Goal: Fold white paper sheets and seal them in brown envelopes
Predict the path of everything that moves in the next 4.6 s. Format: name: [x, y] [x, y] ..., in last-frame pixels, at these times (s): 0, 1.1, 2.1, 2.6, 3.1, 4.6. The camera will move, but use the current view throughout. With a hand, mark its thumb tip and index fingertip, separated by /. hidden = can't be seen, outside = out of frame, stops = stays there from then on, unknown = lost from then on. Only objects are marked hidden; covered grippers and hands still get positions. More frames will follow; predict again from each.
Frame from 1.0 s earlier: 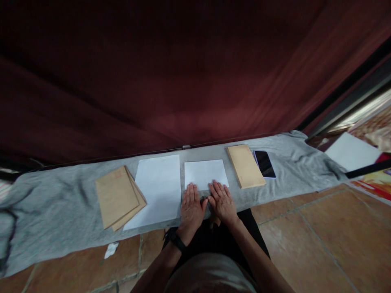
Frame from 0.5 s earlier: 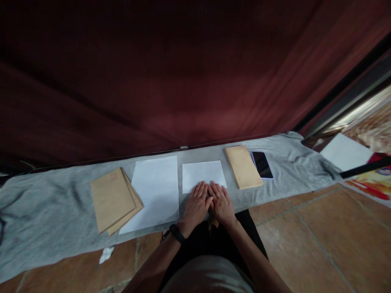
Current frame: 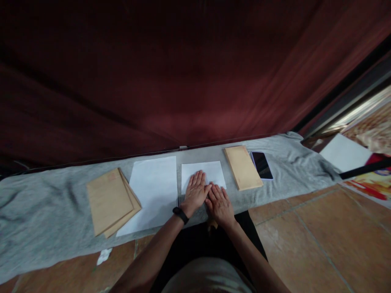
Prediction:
left hand: [209, 186]/[205, 174] [206, 187]/[203, 174] [200, 184]/[196, 173] [198, 175]/[190, 166] [205, 192]/[202, 179] [206, 202]/[203, 188]
right hand: [206, 201]/[207, 187] [207, 200]/[206, 187] [207, 201]/[207, 187] [207, 200]/[207, 187] [207, 200]/[207, 187] [207, 174]/[210, 164]

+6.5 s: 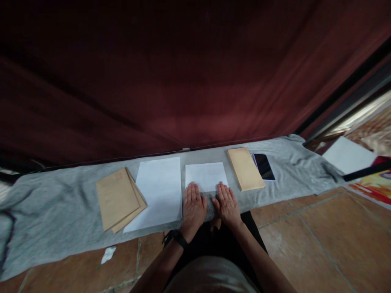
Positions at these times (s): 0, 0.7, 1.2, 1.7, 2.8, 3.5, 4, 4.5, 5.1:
left hand: [204, 198]/[198, 184] [204, 176]/[197, 167] [204, 177]/[200, 166] [206, 192]/[205, 180] [208, 199]/[208, 189] stops

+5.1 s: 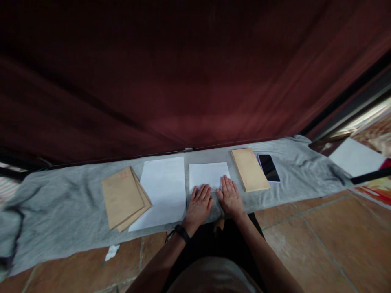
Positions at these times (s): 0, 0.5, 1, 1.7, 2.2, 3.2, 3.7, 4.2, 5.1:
left hand: [212, 200]/[212, 190] [211, 200]/[212, 190] [212, 199]/[212, 188] [213, 195]/[212, 182] [208, 189]/[203, 176] [209, 174]/[202, 164] [205, 179]/[196, 170] [209, 192]/[206, 180] [208, 192]/[205, 180]
right hand: [218, 191]/[222, 179] [216, 197]/[216, 184] [217, 199]/[219, 185] [217, 199]/[219, 185] [217, 199]/[219, 185] [217, 198]/[219, 184] [217, 198]/[219, 184] [217, 197]/[219, 185] [211, 174]/[214, 165]

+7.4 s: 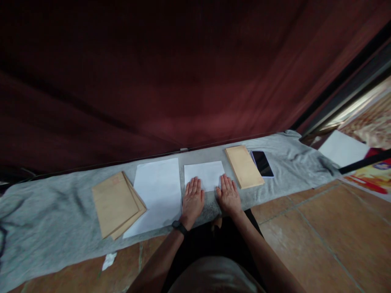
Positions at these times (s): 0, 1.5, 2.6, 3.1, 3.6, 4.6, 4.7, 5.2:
left hand: [202, 192]/[200, 180] [198, 180]/[192, 171] [208, 204]/[207, 191] stops
right hand: [218, 189]/[221, 177] [218, 189]/[222, 177] [213, 196]/[215, 182] [209, 184]/[210, 174] [204, 177]/[204, 167] [212, 173]/[217, 164] [213, 174]/[219, 165] [219, 180]/[224, 170]

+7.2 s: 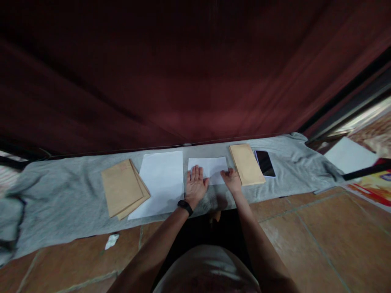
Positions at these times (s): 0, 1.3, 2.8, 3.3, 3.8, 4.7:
folded white paper sheet: [208, 171] [210, 185] [209, 178] stops
left hand: [207, 179]/[202, 168] [216, 190]/[219, 182] [198, 183]/[197, 186] [198, 176]/[195, 179] [198, 174]/[195, 177] [198, 174]/[194, 175]
right hand: [222, 172]/[224, 173] [220, 208]/[211, 201] [223, 182]/[223, 183] [222, 176]/[224, 178] [221, 173]/[223, 175] [212, 183]/[212, 173]

